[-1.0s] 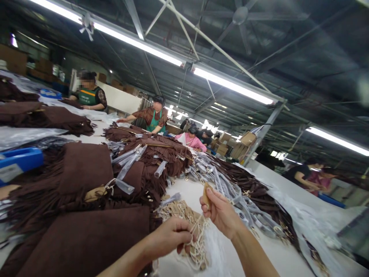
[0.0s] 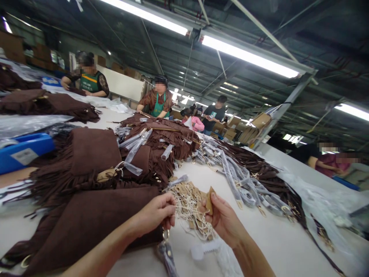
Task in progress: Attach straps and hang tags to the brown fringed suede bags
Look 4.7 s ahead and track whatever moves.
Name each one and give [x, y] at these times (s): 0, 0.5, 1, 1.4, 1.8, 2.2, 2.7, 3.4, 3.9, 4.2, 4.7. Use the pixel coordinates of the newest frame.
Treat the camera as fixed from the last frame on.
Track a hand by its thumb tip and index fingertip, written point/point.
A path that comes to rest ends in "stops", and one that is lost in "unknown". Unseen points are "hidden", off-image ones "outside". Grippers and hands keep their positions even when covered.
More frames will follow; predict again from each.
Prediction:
tan hang tag with white string: [210, 202] [189, 220] [185, 234] [182, 235] [183, 237] hidden hidden hidden hidden hidden hidden
left hand: [180, 210]/[175, 209] [178, 218]/[185, 223] [167, 240]/[168, 239] [164, 230]/[165, 234] [157, 239]/[166, 240] [159, 232]/[165, 238] [155, 229]/[164, 229] [158, 230]/[161, 230] [158, 229]/[161, 231] [158, 233]/[162, 236] [159, 215]/[162, 219]
right hand: [210, 194]/[207, 197] [193, 213]/[192, 199] [186, 219]/[189, 236] [182, 224]/[185, 242] [179, 223]/[184, 239] [173, 230]/[170, 242] [169, 237]/[168, 249] [168, 234]/[166, 245] [166, 231]/[165, 241] [168, 232]/[163, 242] [173, 229]/[167, 227]

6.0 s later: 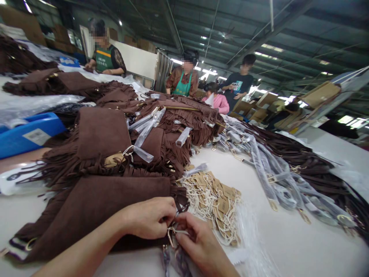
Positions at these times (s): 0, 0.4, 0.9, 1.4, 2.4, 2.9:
brown fringed suede bag: [103, 210] [102, 210] [103, 209] [105, 207] [106, 208] [111, 205]
left hand: [162, 228]/[165, 228] [167, 221]/[168, 222] [175, 224]/[174, 228] [177, 217]/[174, 219] [175, 208]/[173, 204] [179, 235]/[193, 232]
right hand: [179, 236]/[172, 233] [173, 222]/[170, 230] [179, 213]/[178, 218] [174, 221]/[175, 228] [190, 260]/[176, 240] [184, 214]/[176, 214]

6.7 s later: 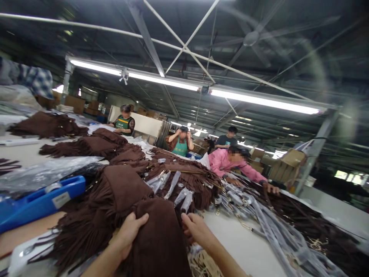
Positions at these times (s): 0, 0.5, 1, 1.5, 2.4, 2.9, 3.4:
brown fringed suede bag: [157, 239] [153, 265] outside outside outside outside outside
left hand: [152, 216]/[149, 212] [115, 246]/[122, 207] outside [83, 275]/[90, 257] outside unknown
right hand: [178, 214]/[180, 227] [171, 264]/[157, 244] [150, 261]/[142, 276] outside [159, 245]/[161, 261] outside outside

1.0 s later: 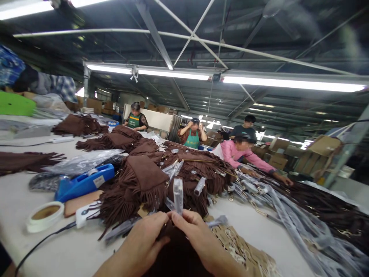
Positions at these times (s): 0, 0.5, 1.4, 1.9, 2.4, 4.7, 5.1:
brown fringed suede bag: [172, 252] [153, 258] [165, 245] [149, 255] [156, 247] stops
left hand: [163, 239]/[168, 234] [127, 223]/[129, 215] [148, 256]/[161, 252] unknown
right hand: [172, 216]/[166, 228] [215, 254]/[218, 260] [178, 212]/[180, 223] outside outside outside outside

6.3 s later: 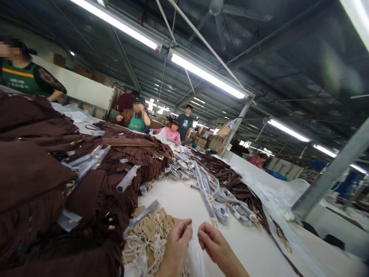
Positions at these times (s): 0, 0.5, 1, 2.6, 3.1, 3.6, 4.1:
thin clear plastic fastener: [193, 239] [190, 226] hidden hidden hidden hidden hidden
left hand: [191, 227]/[191, 223] [189, 225]/[189, 236] unknown
right hand: [196, 229]/[201, 240] [193, 223]/[192, 231] [185, 227]/[184, 232] unknown

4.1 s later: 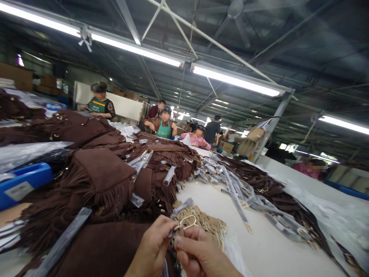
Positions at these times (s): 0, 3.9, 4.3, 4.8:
brown fringed suede bag: [107, 251] [126, 265] [118, 267] [116, 264]
left hand: [175, 232]/[185, 234] outside/[99, 276] [86, 275]/outside outside/[83, 275]

